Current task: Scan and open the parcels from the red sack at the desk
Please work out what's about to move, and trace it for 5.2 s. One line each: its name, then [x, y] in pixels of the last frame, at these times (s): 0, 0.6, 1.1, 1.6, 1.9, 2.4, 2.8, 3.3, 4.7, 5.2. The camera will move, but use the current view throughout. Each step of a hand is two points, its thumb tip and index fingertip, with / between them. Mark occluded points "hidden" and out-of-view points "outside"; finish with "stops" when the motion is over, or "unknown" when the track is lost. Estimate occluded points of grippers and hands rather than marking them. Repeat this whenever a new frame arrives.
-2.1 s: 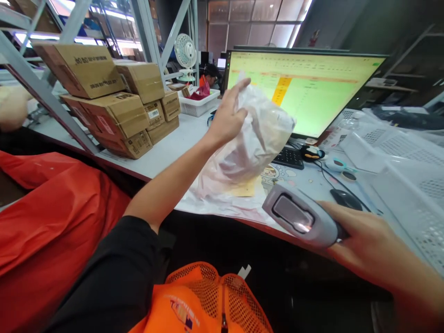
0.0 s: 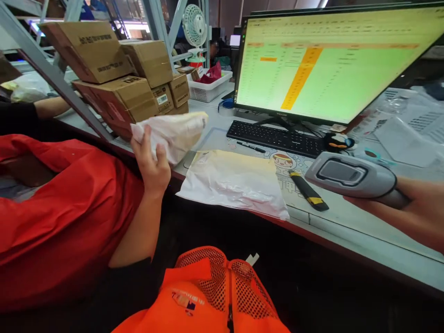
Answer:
white and yellow mailer bag: [172, 134] [199, 178] [197, 170] [193, 169] [193, 167] [193, 169] [195, 169] [174, 154] hidden hidden
white and yellow mailer bag: [234, 183] [268, 198] [260, 229] [253, 220] [253, 224] [259, 227] [259, 225] [227, 185] hidden hidden
gray handheld barcode scanner: [355, 179] [319, 162] [302, 149] [286, 149] [291, 148] [282, 133] [304, 144] [342, 173] [348, 183] [348, 183]
left hand: [169, 148]/[158, 129] [239, 214]/[245, 214] [219, 203]/[222, 202] [216, 203]/[217, 193] [215, 202]/[218, 194] [213, 202]/[218, 193] [215, 199]/[222, 200] [200, 163]/[204, 161] [245, 183]/[248, 163] unknown
right hand: [343, 196]/[359, 195] [316, 177]/[334, 179] [301, 165]/[316, 166] [287, 163]/[302, 165] [290, 163]/[307, 164] [279, 147]/[298, 143] [300, 153]/[307, 156] [338, 177]/[350, 176] unknown

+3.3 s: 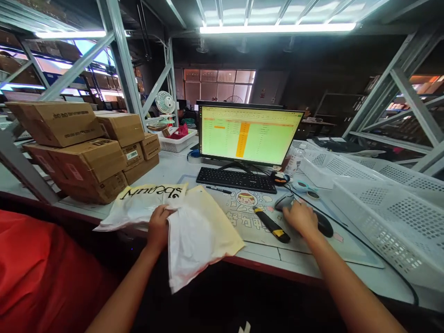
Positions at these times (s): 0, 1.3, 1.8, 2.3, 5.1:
gray handheld barcode scanner: [286, 203] [292, 212] stops
left hand: [170, 213]/[175, 210] [212, 230]/[212, 210] unknown

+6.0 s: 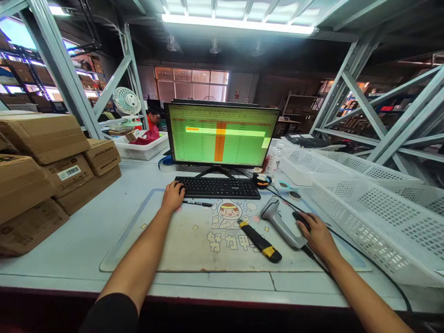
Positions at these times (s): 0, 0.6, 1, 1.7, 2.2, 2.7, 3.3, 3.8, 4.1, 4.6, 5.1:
left hand: [183, 188]/[184, 185] [183, 188]/[184, 185] [183, 188]/[183, 185] [194, 195]/[191, 186] stops

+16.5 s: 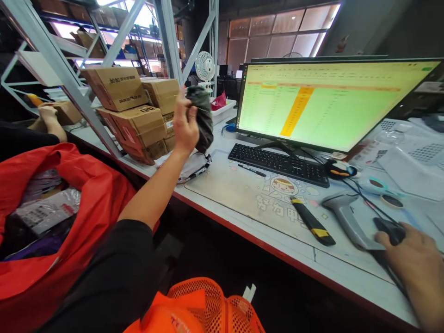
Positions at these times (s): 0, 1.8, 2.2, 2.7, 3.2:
gray handheld barcode scanner: [349, 220] [321, 199] [344, 214] hidden hidden
black computer mouse: [390, 230] [404, 241] stops
black plastic parcel: [200, 118] [255, 201] stops
left hand: [195, 111]/[197, 110] [250, 227]/[261, 227] stops
right hand: [381, 226]/[400, 221] [321, 206]/[332, 211] [341, 220]/[352, 224] [300, 183]/[301, 186] [293, 173]/[299, 175]

